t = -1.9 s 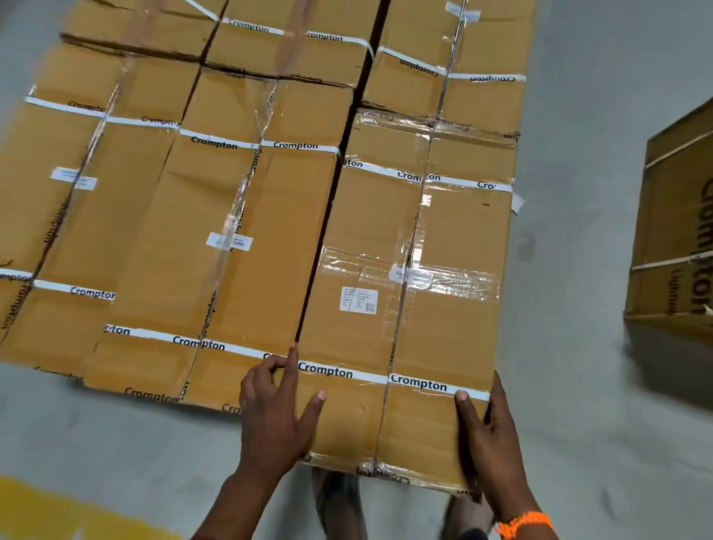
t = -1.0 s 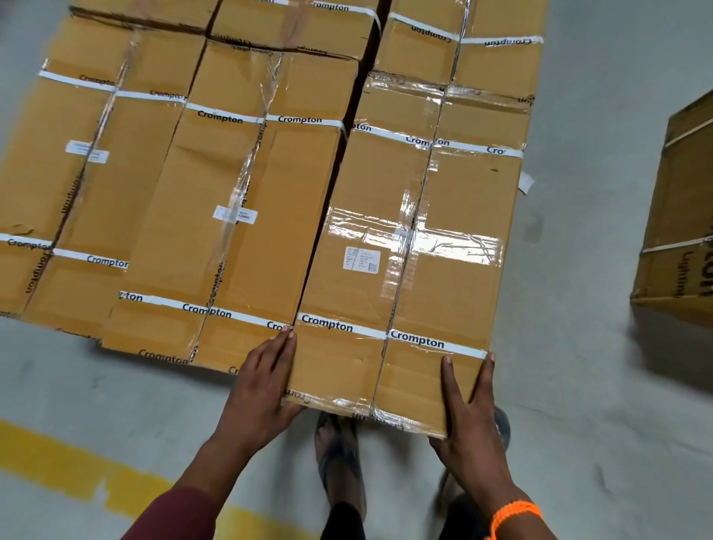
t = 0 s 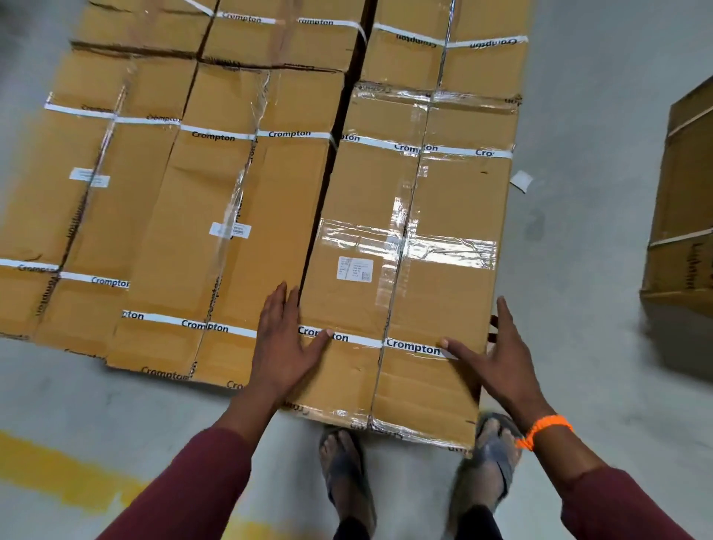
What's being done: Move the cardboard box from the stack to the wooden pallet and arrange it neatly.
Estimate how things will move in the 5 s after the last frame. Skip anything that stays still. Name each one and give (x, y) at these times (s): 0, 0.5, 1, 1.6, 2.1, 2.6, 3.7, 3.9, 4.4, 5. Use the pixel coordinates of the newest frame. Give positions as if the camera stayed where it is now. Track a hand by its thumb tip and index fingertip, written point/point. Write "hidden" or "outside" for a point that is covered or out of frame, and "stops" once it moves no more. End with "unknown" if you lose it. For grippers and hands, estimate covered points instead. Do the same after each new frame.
strapped Crompton box with clear tape across its top: (401, 251) (396, 262) (400, 265) (405, 252) (398, 249) (381, 250) stops
strapped Crompton box with creased top: (448, 36) (448, 36) (448, 36) (448, 36) (448, 36) (448, 36) outside outside stops
left hand: (333, 326)/(292, 287) (340, 251)/(310, 215) (346, 264)/(310, 214) (342, 266)/(313, 219) (370, 312)/(358, 262) (470, 210)/(450, 165) (408, 59)/(358, 50) (506, 53)/(463, 36) outside outside
right hand: (440, 341)/(493, 290) (446, 258)/(476, 216) (391, 348)/(423, 272) (377, 426)/(341, 351) (414, 345)/(430, 290) (517, 256)/(521, 218) (480, 70)/(506, 64) (545, 54)/(563, 49) outside outside

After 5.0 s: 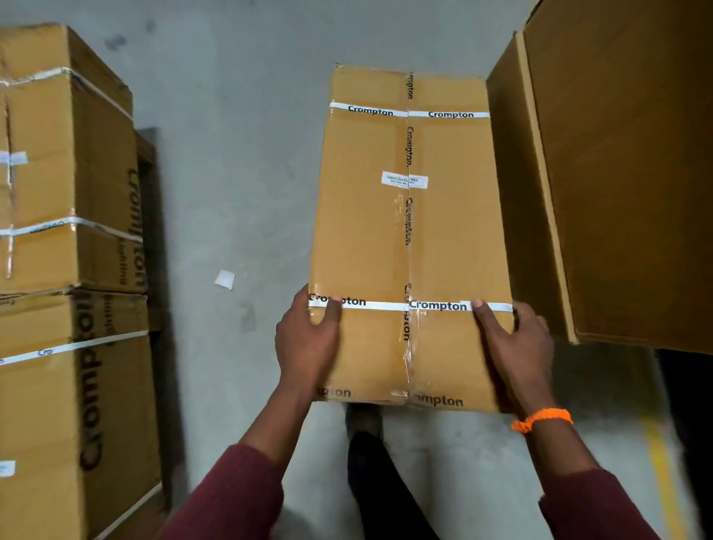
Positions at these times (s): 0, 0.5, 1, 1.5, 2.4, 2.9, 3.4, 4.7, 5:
strapped Crompton box with one white label: (409, 228) (223, 357) outside outside outside outside outside outside outside
left hand: (331, 293)/(320, 283) outside unknown
right hand: (478, 298)/(493, 311) outside unknown

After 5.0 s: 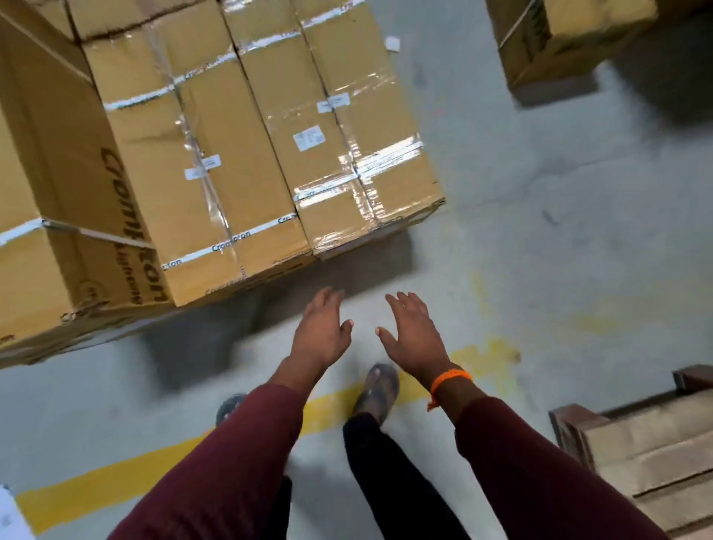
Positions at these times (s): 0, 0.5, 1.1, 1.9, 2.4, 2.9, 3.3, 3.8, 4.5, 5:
strapped Crompton box with printed tape and two labels: (568, 33) (568, 33) (568, 33) outside outside outside outside (136, 76) (146, 115) (142, 110)
left hand: (350, 319)/(340, 288) (535, 152)/(540, 133) (610, 10)/(596, 8) outside outside unknown
right hand: (380, 324)/(391, 293) (554, 184)/(559, 174) (646, 21)/(655, 22) outside outside unknown

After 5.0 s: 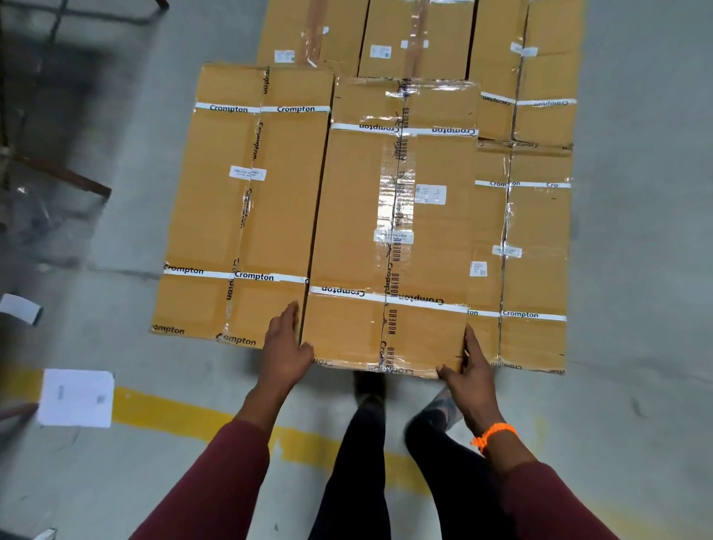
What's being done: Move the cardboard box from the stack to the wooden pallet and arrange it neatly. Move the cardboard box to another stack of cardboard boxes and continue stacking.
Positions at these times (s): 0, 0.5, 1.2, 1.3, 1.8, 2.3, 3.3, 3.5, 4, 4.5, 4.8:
left hand: (309, 348)/(296, 307) (324, 363)/(302, 314) (486, 388)/(471, 334) (562, 402)/(551, 344) outside outside unknown
right hand: (439, 372)/(466, 328) (437, 368)/(465, 323) (533, 391)/(548, 352) (598, 418)/(609, 380) outside outside unknown

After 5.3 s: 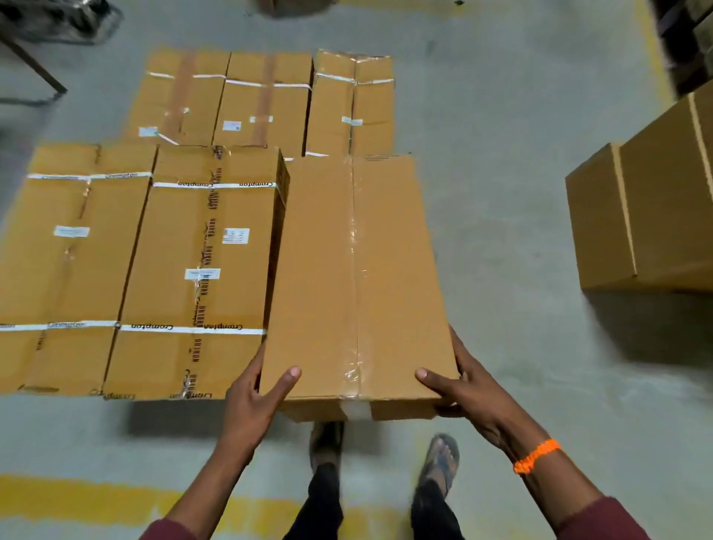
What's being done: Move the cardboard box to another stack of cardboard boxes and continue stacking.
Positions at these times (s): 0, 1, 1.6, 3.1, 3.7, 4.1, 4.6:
plain taped cardboard box: (356, 273) (347, 264) (348, 240) stops
left hand: (297, 371)/(279, 339) (296, 389)/(254, 327) (320, 394)/(291, 338) outside outside outside outside
right hand: (420, 368)/(436, 319) (375, 367)/(396, 326) (397, 397)/(424, 359) outside outside outside outside

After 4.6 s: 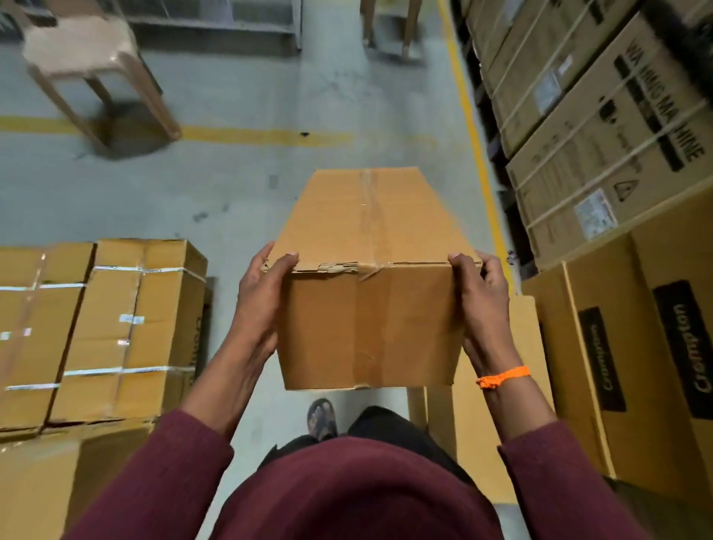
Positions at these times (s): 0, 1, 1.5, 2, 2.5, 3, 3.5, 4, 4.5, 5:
plain taped cardboard box: (371, 256) (103, 34) outside outside outside outside outside outside outside outside
left hand: (297, 255)/(284, 242) (31, 37)/(42, 79) outside outside outside outside outside outside outside outside
right hand: (456, 250)/(463, 249) outside outside outside outside outside outside outside outside outside

